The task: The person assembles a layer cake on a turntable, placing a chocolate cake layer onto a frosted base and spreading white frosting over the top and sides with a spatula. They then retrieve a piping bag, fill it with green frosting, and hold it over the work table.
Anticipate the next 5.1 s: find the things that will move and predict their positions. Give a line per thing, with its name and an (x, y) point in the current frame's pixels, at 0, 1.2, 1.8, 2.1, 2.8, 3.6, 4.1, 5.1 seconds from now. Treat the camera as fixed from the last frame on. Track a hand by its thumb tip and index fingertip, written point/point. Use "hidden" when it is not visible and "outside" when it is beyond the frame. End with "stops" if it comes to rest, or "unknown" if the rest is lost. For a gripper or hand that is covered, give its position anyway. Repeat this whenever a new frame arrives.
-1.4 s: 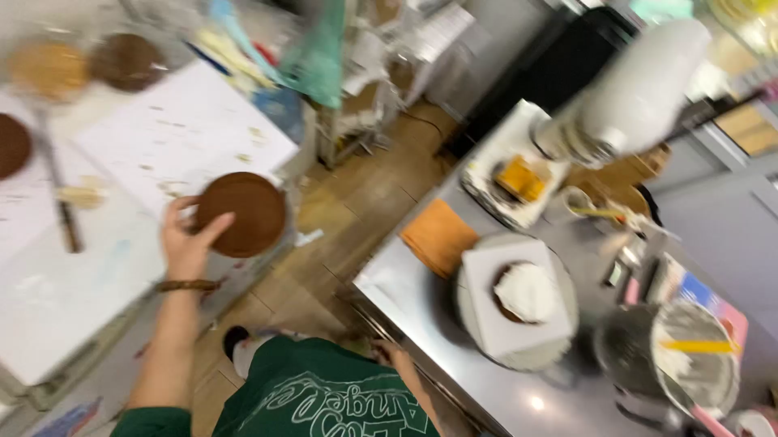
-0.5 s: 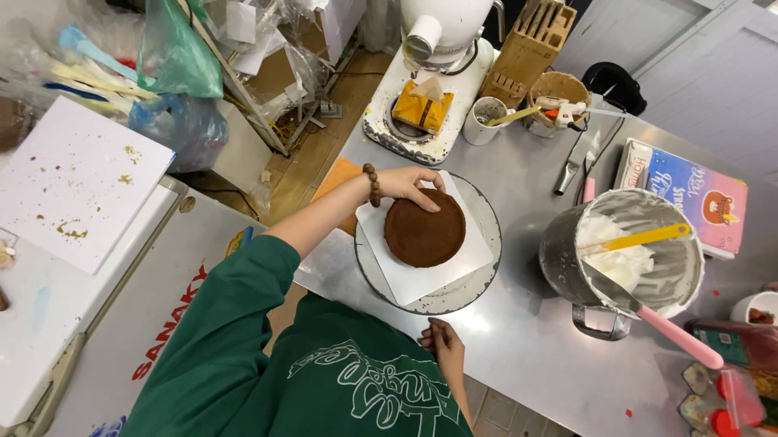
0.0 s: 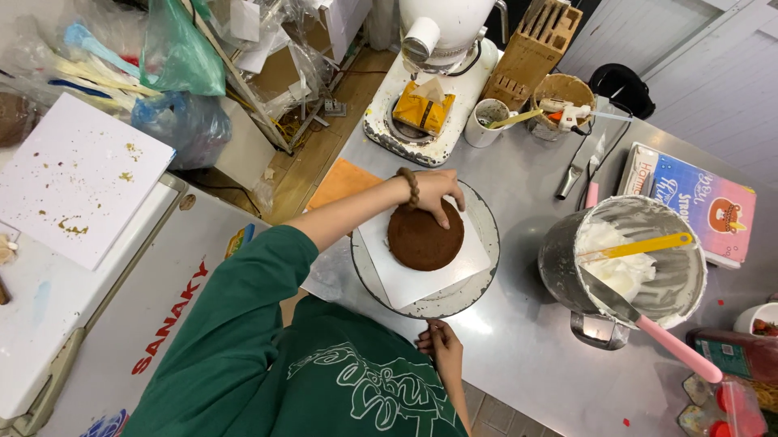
round chocolate cake layer: (425, 234) (438, 244) (433, 231) (437, 240) stops
long pink-handled icing spatula: (647, 323) (647, 323) (647, 323) (638, 318) (649, 282) (641, 245) (576, 211) (574, 230)
left hand: (442, 229)/(460, 209) (424, 263)/(460, 201) (440, 264)/(450, 212) (404, 240)/(400, 182) (355, 254)/(329, 227) (378, 248)/(374, 211) (498, 316)/(527, 257) (447, 272)/(454, 193)
right hand: (435, 327)/(427, 323) (451, 288)/(478, 269) (504, 284)/(536, 259) (663, 335)/(693, 336) (634, 289)/(661, 293) (645, 296)/(612, 286) (535, 277)/(518, 260) (511, 274)/(532, 273)

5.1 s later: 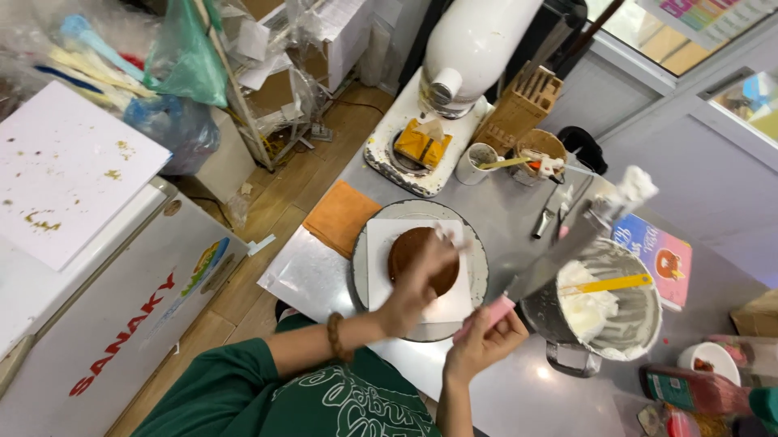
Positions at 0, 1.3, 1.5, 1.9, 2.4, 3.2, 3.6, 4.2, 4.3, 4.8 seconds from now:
round chocolate cake layer: (419, 260) (419, 260) (419, 260) (419, 260) (419, 260) (419, 260) (419, 260) (413, 277) (414, 279) (424, 278)
square white cake board: (418, 271) (418, 271) (418, 271) (418, 271) (418, 271) (418, 271) (418, 271) (401, 280) (402, 281) (413, 282)
round worn cake turntable: (419, 271) (419, 271) (419, 271) (419, 271) (419, 271) (419, 271) (419, 271) (403, 280) (404, 281) (416, 281)
long pink-handled icing spatula: (547, 265) (693, 404) (707, 394) (664, 339) (597, 321) (542, 275) (378, 266) (359, 261) (356, 248) (364, 274)
left hand: (435, 296)/(444, 227) (331, 285)/(336, 272) (333, 294)/(345, 276) (330, 300)/(331, 277) (338, 301)/(338, 270) (374, 268)/(377, 259) (386, 256)/(395, 253) (379, 269)/(386, 267) (378, 276)/(381, 267) (386, 272)/(382, 260)
right hand: (486, 310)/(504, 310) (709, 424)/(704, 401) (717, 392)/(709, 385) (666, 345)/(663, 339) (593, 317)/(595, 316) (591, 309)/(585, 269) (440, 256)/(441, 258) (427, 258)/(425, 260) (424, 252)/(421, 251) (434, 277)/(437, 285)

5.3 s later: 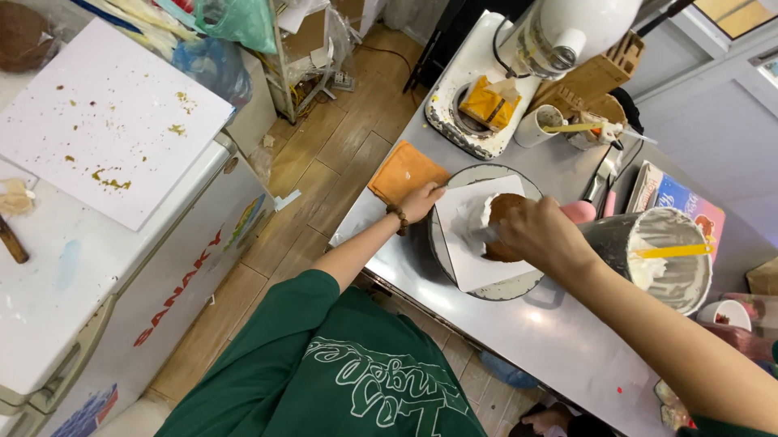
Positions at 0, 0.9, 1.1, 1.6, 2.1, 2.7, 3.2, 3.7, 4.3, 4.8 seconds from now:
round chocolate cake layer: (504, 227) (537, 228) (537, 228) (537, 228) (537, 228) (522, 241) (515, 237) stops
square white cake board: (489, 233) (518, 231) (518, 231) (518, 231) (518, 231) (502, 238) (494, 233) (495, 235) (498, 235) (502, 232)
round worn cake turntable: (489, 233) (516, 235) (516, 235) (516, 235) (516, 235) (500, 245) (493, 241) stops
long pink-handled icing spatula: (517, 227) (671, 261) (658, 261) (704, 271) (597, 241) (534, 216) (523, 211) (532, 225) (528, 210) (537, 228)
left hand: (444, 191)/(440, 190) (450, 256)/(441, 236) (449, 257)/(439, 238) (444, 253)/(432, 230) (457, 240)/(451, 224) (455, 254)/(449, 240) (456, 280)/(454, 265) (445, 242)/(439, 230) (466, 279)/(455, 273) (454, 250)/(450, 243)
right hand: (526, 235)/(529, 235) (682, 257)/(679, 260) (665, 258)/(665, 261) (722, 289)/(707, 290) (637, 263)/(591, 235) (542, 227)/(539, 222) (530, 219)/(531, 219) (533, 227)/(528, 228) (537, 213)/(541, 219) (538, 227)/(536, 231)

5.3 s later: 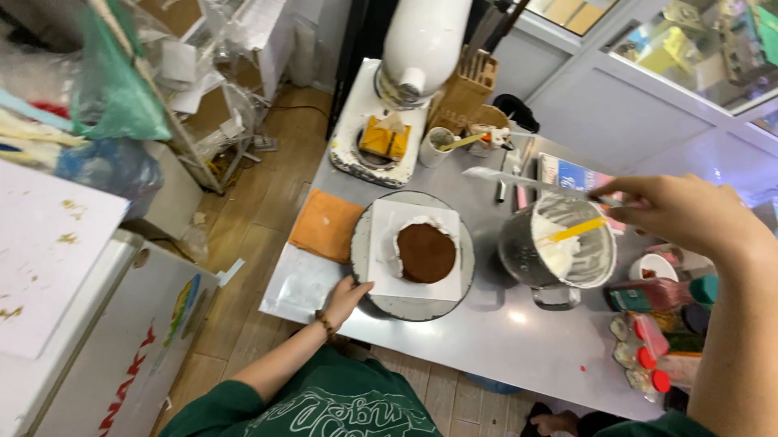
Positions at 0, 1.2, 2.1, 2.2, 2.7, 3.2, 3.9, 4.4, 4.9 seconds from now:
round chocolate cake layer: (427, 252) (432, 247) (451, 258) (453, 263) (454, 262) (451, 257) (452, 255) (451, 258) (460, 270)
square white cake board: (416, 250) (421, 246) (443, 264) (443, 270) (445, 266) (440, 262) (438, 258) (438, 259) (447, 267)
round worn cake turntable: (413, 256) (420, 251) (436, 262) (436, 265) (434, 260) (427, 263) (431, 266) (431, 267) (438, 268)
long pink-handled icing spatula: (577, 194) (638, 257) (446, 221) (449, 221) (446, 221) (450, 259) (448, 258) (448, 257) (447, 245)
left hand: (372, 285)/(373, 282) (371, 262)/(371, 254) (401, 291)/(397, 283) (402, 293)/(397, 285) (405, 308)/(402, 298) (392, 259)/(372, 242) (397, 288)/(393, 278) (395, 286)/(392, 275) (392, 251)/(385, 236)
right hand: (608, 215)/(593, 197) (660, 281)/(652, 266) (449, 229)/(456, 225) (457, 222)/(459, 224) (452, 217)/(459, 222) (456, 261)/(459, 271) (457, 262)/(451, 252) (453, 257)/(455, 261) (454, 252)/(456, 255)

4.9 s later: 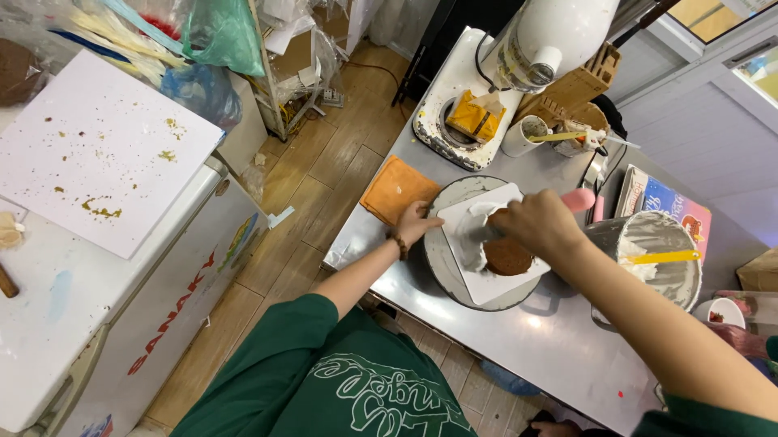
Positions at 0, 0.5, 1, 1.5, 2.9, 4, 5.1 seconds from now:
round chocolate cake layer: (508, 248) (496, 242) (497, 247) (496, 238) (492, 236) (493, 225) (496, 234)
square white cake board: (495, 243) (487, 238) (487, 246) (486, 243) (473, 233) (483, 229) (485, 239)
long pink-handled icing spatula: (517, 221) (513, 218) (512, 226) (513, 225) (503, 207) (512, 228) (511, 216)
left hand: (442, 220)/(433, 204) (444, 260)/(438, 245) (439, 255)/(434, 241) (437, 225)/(424, 203) (423, 281)/(432, 255) (426, 284)/(436, 243) (441, 288)/(448, 251)
right hand: (523, 228)/(525, 232) (514, 220)/(495, 221) (514, 230)/(507, 228) (520, 233)/(526, 235) (495, 212)/(501, 218) (510, 235)/(513, 240) (505, 221)/(504, 223)

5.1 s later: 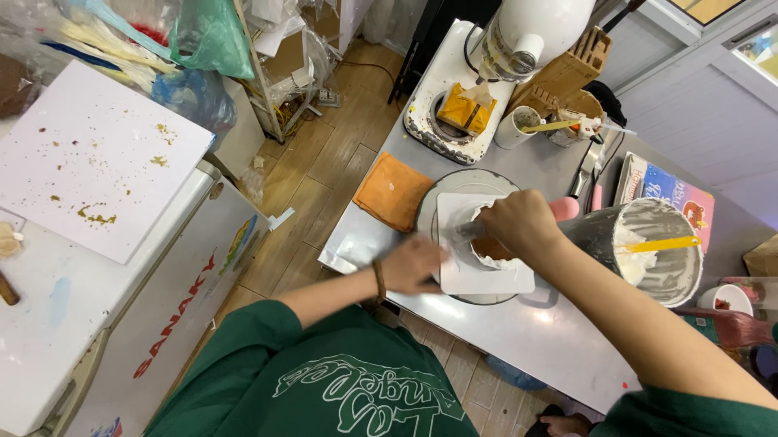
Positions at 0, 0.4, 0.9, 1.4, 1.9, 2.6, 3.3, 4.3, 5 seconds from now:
round chocolate cake layer: (495, 239) (495, 234) (495, 236) (488, 228) (475, 225) (475, 225) (475, 225) (443, 216) (439, 214)
square white cake board: (484, 244) (481, 241) (480, 238) (476, 231) (466, 231) (466, 231) (466, 231) (444, 226) (440, 225)
round worn cake turntable: (477, 237) (481, 235) (480, 234) (476, 233) (463, 235) (463, 235) (463, 235) (440, 230) (437, 228)
long pink-handled icing spatula: (508, 221) (512, 231) (509, 237) (510, 258) (644, 252) (638, 384) (668, 269) (658, 275) (641, 268)
left hand: (441, 294)/(449, 258) (434, 271)/(441, 233) (428, 288)/(437, 256) (426, 216)/(419, 180) (410, 228)/(405, 217) (396, 254)/(394, 243) (395, 233)/(390, 232) (383, 208)/(377, 212) (385, 210)/(381, 214)
right hand: (501, 226)/(501, 228) (509, 237)/(514, 240) (505, 237)/(507, 239) (519, 255)/(521, 264) (626, 279)/(645, 264) (637, 389)/(644, 370) (671, 269)/(672, 270) (665, 273)/(663, 282) (636, 266)/(643, 280)

